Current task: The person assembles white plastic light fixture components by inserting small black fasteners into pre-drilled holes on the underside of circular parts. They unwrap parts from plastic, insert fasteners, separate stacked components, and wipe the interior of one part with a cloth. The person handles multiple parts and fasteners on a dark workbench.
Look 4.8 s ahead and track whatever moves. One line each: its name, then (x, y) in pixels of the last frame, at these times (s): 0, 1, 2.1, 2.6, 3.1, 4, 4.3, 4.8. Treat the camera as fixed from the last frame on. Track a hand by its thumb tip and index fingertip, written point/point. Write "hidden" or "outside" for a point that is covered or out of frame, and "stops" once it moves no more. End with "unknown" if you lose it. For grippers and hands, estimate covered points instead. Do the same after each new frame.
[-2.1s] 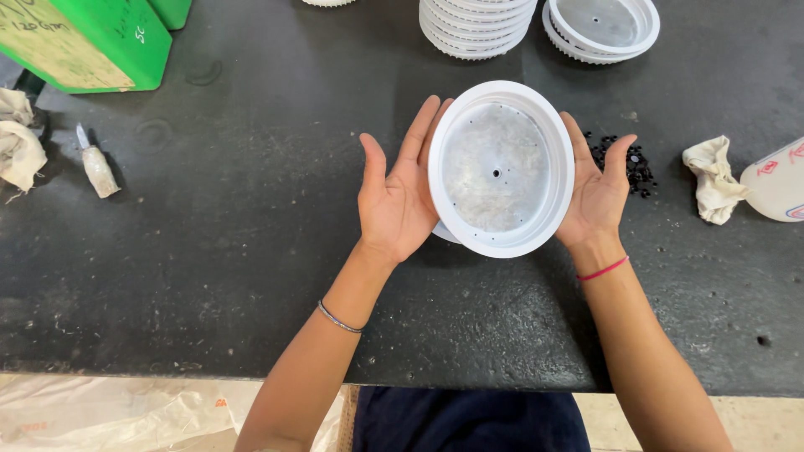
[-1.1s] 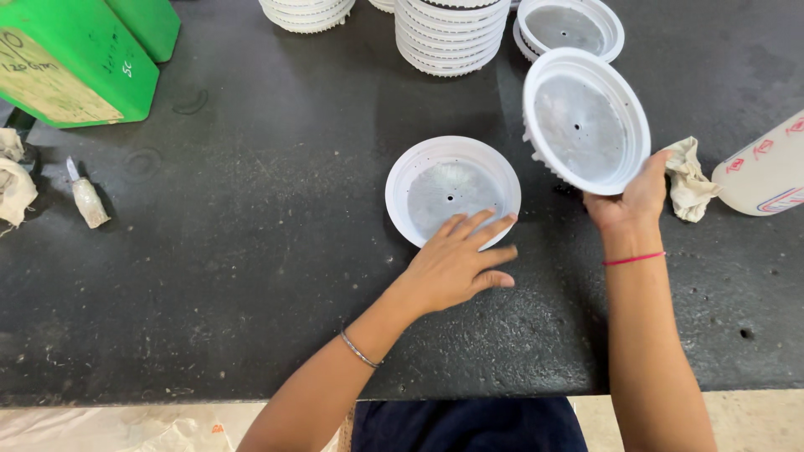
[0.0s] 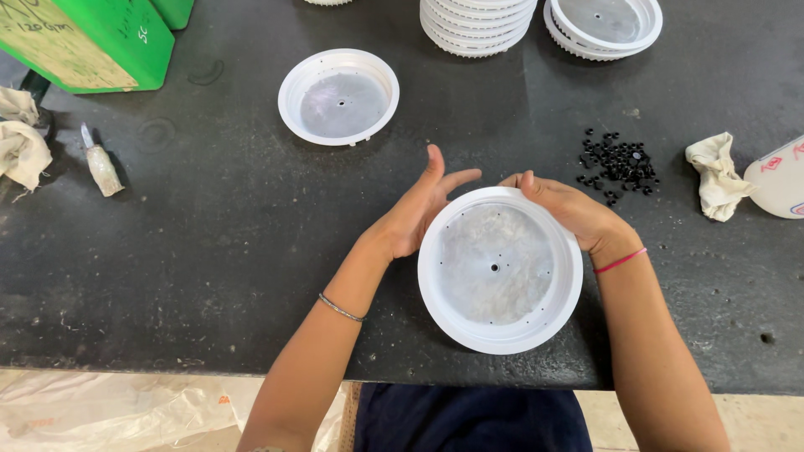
white round plastic fixture part: (499, 269) (457, 202) (478, 192) (479, 185) (459, 203) (454, 206) (457, 201) (454, 196)
small off-white wiping cloth: (717, 176) (704, 159) hidden hidden hidden (767, 75) (457, 127) (446, 135)
left hand: (428, 153)/(476, 178) (395, 151)/(419, 165) (401, 140)/(435, 156) (400, 129)/(434, 145) (379, 150)/(428, 161) (428, 178)/(417, 164) (436, 187)/(421, 158) (426, 180)/(416, 148)
right hand: (525, 174)/(495, 198) (708, 168)/(718, 150) unknown

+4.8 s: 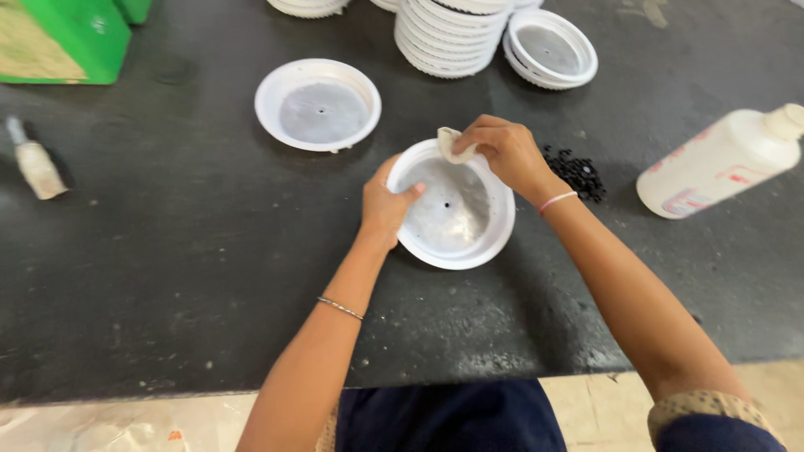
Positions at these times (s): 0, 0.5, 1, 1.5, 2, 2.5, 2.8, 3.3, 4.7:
white round plastic fixture part: (450, 203) (449, 208) (447, 204) (445, 200) (453, 197) (456, 191) (460, 193) (464, 194) (459, 180)
small off-white wiping cloth: (454, 144) (480, 260) (478, 251) (508, 184) (402, 130) (404, 236) (470, 260) (506, 225) (662, 212)
left hand: (424, 188)/(413, 158) (423, 193)/(413, 160) (420, 190)/(408, 160) (421, 185)/(405, 155) (412, 151)/(409, 149) (365, 142)/(419, 149) (391, 142)/(420, 162) (403, 144)/(418, 151) (392, 150)/(408, 148)
right hand: (480, 149)/(459, 147) (498, 278)/(487, 260) (487, 268)/(483, 252) (513, 197)/(509, 182) (422, 146)/(404, 132) (438, 240)/(412, 243) (512, 274)/(476, 262) (512, 242)/(507, 225) (531, 204)/(513, 212)

